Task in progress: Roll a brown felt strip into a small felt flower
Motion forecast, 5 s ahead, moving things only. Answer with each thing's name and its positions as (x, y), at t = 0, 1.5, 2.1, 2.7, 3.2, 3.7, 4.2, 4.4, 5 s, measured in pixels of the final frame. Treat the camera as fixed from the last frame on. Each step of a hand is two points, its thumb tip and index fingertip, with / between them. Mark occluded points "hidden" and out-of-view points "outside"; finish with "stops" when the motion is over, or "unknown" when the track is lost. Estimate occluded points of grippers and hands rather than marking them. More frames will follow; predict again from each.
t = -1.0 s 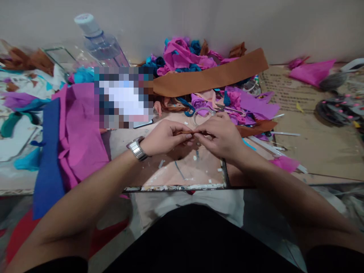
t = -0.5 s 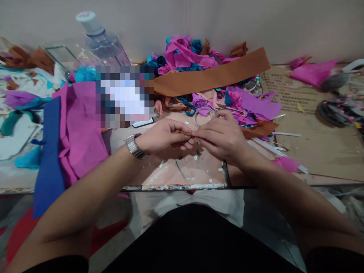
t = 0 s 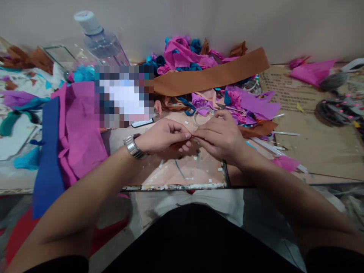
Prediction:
left hand: (195, 135)/(193, 143) (192, 133)/(193, 133) (191, 137)/(191, 138) (191, 134)/(193, 134) (191, 136)/(193, 137) stops

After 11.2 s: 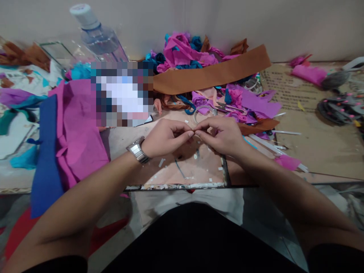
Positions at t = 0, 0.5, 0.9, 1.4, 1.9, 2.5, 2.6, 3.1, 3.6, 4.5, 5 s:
small brown felt strip: (195, 132) (194, 131) (192, 132) (193, 132) (194, 131) (194, 133) (194, 132) (193, 131) (193, 131) (195, 136) (202, 141)
right hand: (198, 132)/(195, 132) (196, 131)/(195, 130) (197, 135)/(194, 134) (199, 136)/(192, 136) (198, 131)/(195, 130) (198, 134)/(196, 135) (197, 133)/(196, 134) (197, 133)/(192, 132) (199, 135)/(192, 134) (195, 135)/(196, 136) (197, 136)/(198, 139)

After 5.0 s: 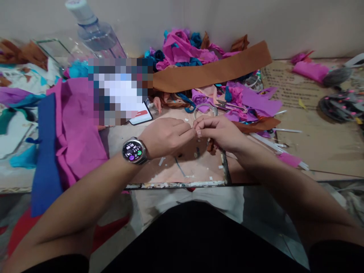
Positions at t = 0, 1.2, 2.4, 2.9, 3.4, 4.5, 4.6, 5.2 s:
small brown felt strip: (202, 139) (200, 131) (200, 132) (197, 128) (200, 130) (201, 130) (201, 132) (201, 134)
left hand: (192, 135)/(190, 136) (195, 126)/(194, 136) (200, 130)/(192, 141) (197, 125)/(196, 140) (199, 131)/(192, 139) (197, 130)/(192, 137) (196, 133)/(192, 135) (201, 130)/(189, 144)

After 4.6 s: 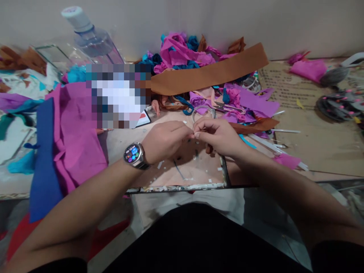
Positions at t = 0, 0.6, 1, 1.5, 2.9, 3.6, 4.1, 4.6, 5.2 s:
left hand: (194, 136)/(190, 138) (198, 133)/(187, 147) (193, 136)/(192, 138) (194, 132)/(192, 130) (196, 132)/(201, 127) (198, 132)/(201, 131) (196, 132)/(201, 130) (197, 131)/(202, 127) (198, 133)/(199, 126)
right hand: (194, 134)/(195, 137) (196, 140)/(195, 139) (196, 135)/(197, 137) (195, 135)/(197, 135) (195, 131)/(198, 127) (193, 136)/(197, 130) (196, 134)/(196, 130) (198, 133)/(197, 129) (198, 133)/(192, 128)

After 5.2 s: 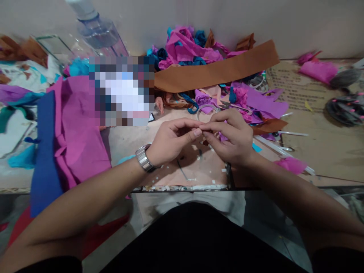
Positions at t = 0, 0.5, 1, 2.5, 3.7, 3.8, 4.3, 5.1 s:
left hand: (205, 133)/(206, 126) (205, 133)/(203, 136) (204, 138)/(204, 137) (201, 132)/(205, 125) (203, 135)/(199, 135) (203, 136)/(199, 134) (202, 135)/(206, 128) (204, 138)/(212, 127)
right hand: (204, 133)/(199, 128) (202, 139)/(204, 134) (201, 139)/(205, 135) (203, 137)/(203, 133) (203, 136)/(204, 135) (203, 136)/(204, 136) (203, 135)/(204, 136) (202, 135)/(205, 133)

